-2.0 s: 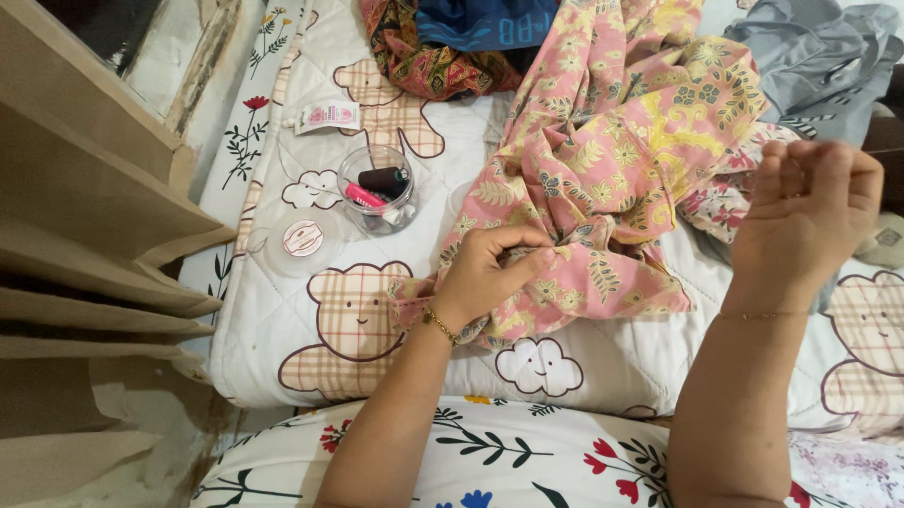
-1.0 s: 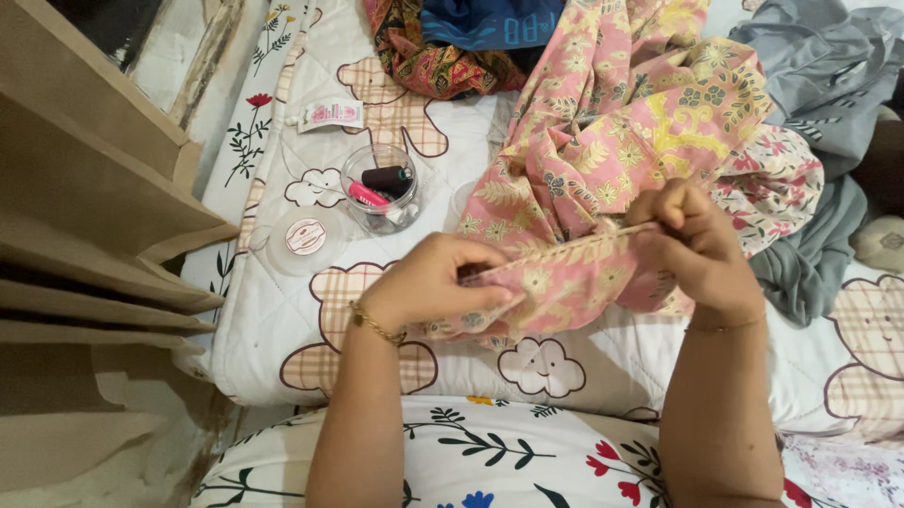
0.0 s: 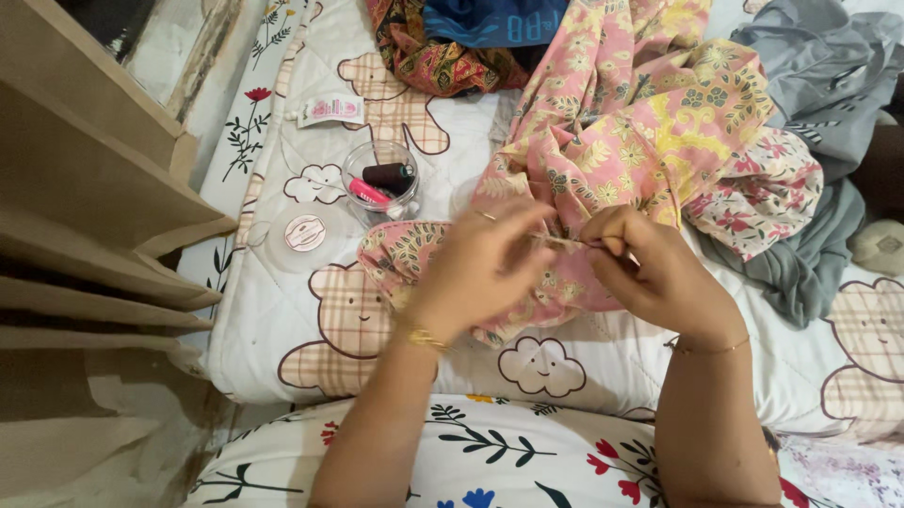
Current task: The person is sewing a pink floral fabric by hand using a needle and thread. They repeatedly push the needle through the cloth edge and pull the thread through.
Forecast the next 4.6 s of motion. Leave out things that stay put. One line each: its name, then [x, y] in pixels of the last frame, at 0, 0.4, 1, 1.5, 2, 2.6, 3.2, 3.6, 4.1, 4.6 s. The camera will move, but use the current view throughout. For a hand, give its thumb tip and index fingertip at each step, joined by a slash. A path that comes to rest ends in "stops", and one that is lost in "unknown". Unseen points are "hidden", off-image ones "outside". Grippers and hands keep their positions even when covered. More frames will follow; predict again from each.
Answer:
sewing needle with thread: hidden hidden hidden hidden [638, 252] [571, 253] [582, 247] [569, 268] [563, 266] [560, 275]
left hand: [535, 254]/[539, 212] [560, 266]/[563, 251] [565, 295]/[566, 283] [542, 276]/[546, 265] [534, 259]/[543, 249] [535, 264]/[545, 249] [543, 274]/[548, 264] [554, 296]/[557, 284] [540, 291]/[552, 283] [534, 291]/[548, 285]
right hand: [594, 259]/[620, 253] [724, 205]/[691, 217] [753, 206]/[740, 207] [603, 282]/[634, 271] [629, 269]/[659, 261] [579, 269]/[591, 255] [591, 256]/[615, 245] [579, 253]/[581, 243] [587, 278]/[556, 257] [579, 285]/[555, 269]

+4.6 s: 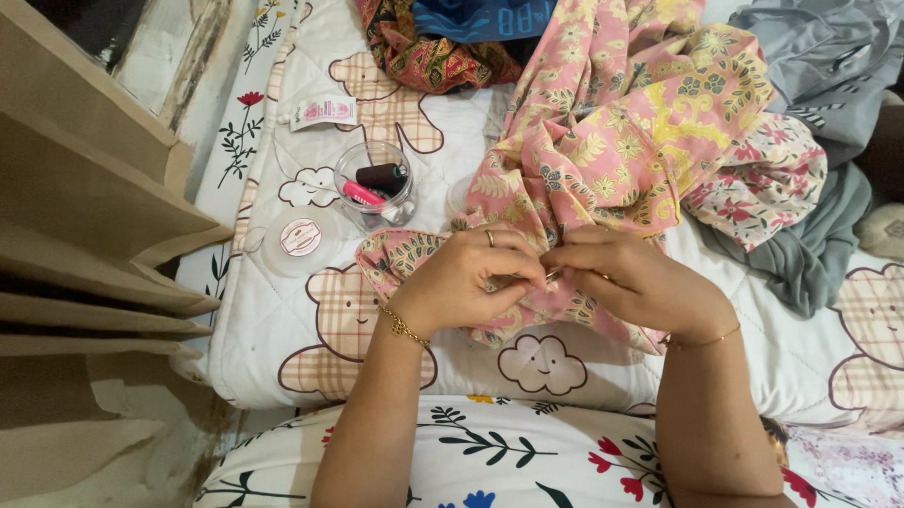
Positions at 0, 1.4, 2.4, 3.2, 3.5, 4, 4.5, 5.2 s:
sewing needle with thread: [552, 272] [551, 261] [571, 230] [559, 255] [556, 262] [554, 237] stops
left hand: [526, 289]/[540, 284] [538, 270]/[543, 256] [525, 235]/[520, 215] [521, 249]/[529, 229] [528, 264]/[547, 248] [534, 245]/[535, 230] stops
right hand: [571, 282]/[547, 267] [566, 269]/[555, 261] [624, 230]/[619, 224] [724, 344]/[720, 334] [564, 274]/[555, 258] [584, 231]/[573, 215] [565, 247]/[540, 213] [565, 248]/[548, 222]

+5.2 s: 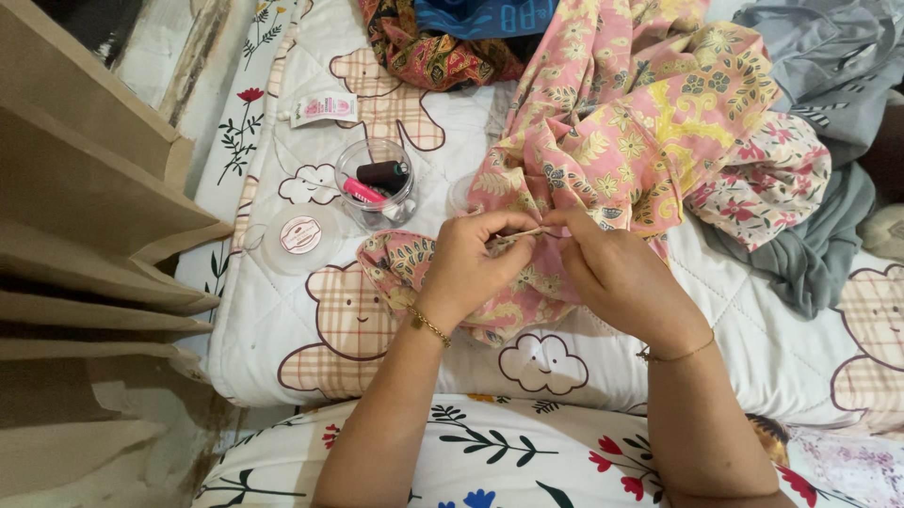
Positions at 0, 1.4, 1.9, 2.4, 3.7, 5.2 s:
sewing needle with thread: [552, 234] [560, 225] [560, 227] [585, 222] hidden [561, 239]
left hand: [532, 239]/[535, 225] [547, 242]/[553, 229] [543, 248]/[557, 230] [555, 248]/[556, 238] [553, 288]/[559, 267] [544, 321]/[550, 305]
right hand: [567, 247]/[550, 221] [570, 229]/[565, 222] [571, 230]/[562, 225] [594, 211]/[591, 212] [745, 157]/[727, 152] [574, 231]/[565, 230]

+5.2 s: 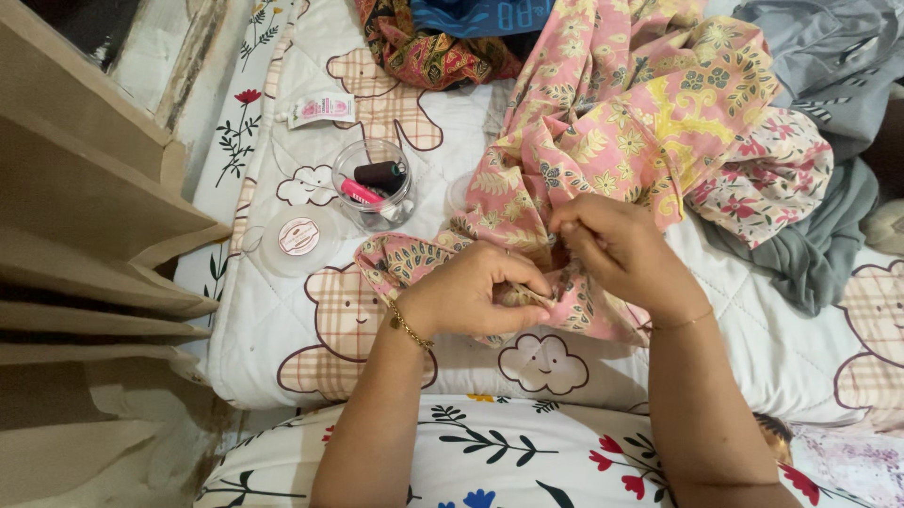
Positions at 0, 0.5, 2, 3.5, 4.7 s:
sewing needle with thread: [557, 237] [552, 288] [556, 246] [535, 235] hidden
left hand: [541, 320]/[546, 304] [540, 317]/[540, 298] [536, 270]/[543, 253] [525, 238]/[534, 237] [521, 237]/[521, 231]
right hand: [569, 229]/[560, 228] [569, 295]/[549, 283] [574, 248]/[548, 229] [540, 247]/[542, 236] [874, 379]/[841, 367]

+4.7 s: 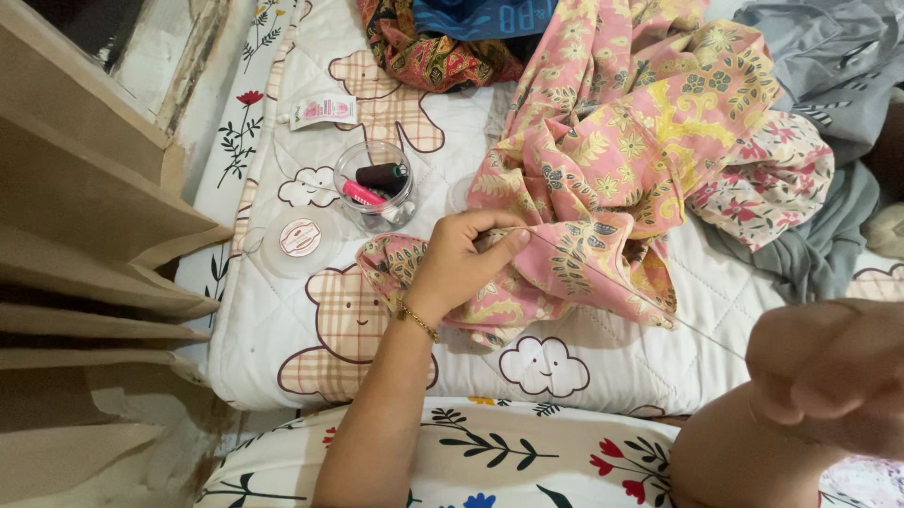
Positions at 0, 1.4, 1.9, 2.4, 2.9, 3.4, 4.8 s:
sewing needle with thread: hidden [550, 254] [559, 223] [572, 204] [782, 144] [792, 153] [561, 252]
left hand: [523, 239]/[523, 233] [527, 234]/[527, 220] [535, 240]/[542, 228] [541, 245]/[546, 234] [540, 257]/[543, 246] [538, 259]/[542, 245] [542, 260]/[549, 251]
right hand: [876, 384]/[842, 371] [555, 254]/[557, 260] [567, 238]/[567, 234] [584, 211]/[579, 211] [796, 147]/[789, 144] [811, 152]/[812, 148] [587, 252]/[564, 245]

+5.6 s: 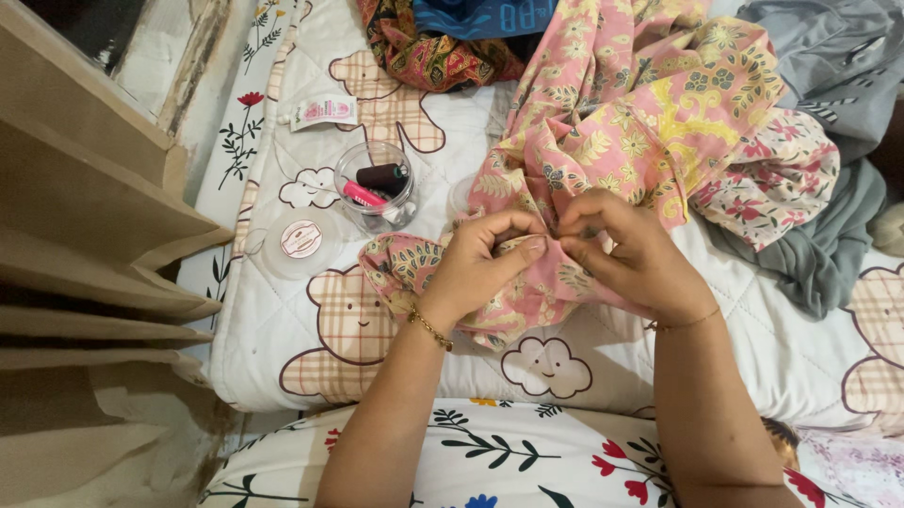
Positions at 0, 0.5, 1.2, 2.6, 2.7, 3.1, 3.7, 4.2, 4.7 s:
sewing needle with thread: [555, 237] [546, 230] hidden [562, 248] [562, 246] [560, 233] [556, 227] [554, 229] [737, 154]
left hand: [540, 244]/[543, 239] [534, 237]/[542, 230] [519, 220]/[523, 219] [535, 241]/[533, 238] [538, 243]/[535, 239] [546, 242]/[543, 229] [550, 242]/[552, 226] [549, 247]/[552, 232] [545, 247]/[547, 236]
right hand: [567, 246]/[566, 222] [559, 243]/[556, 229] [838, 329]/[815, 331] [577, 256]/[571, 253] [577, 256]/[571, 254] [576, 243]/[571, 237] [568, 227]/[566, 216] [567, 234]/[567, 224] [750, 157]/[742, 162]

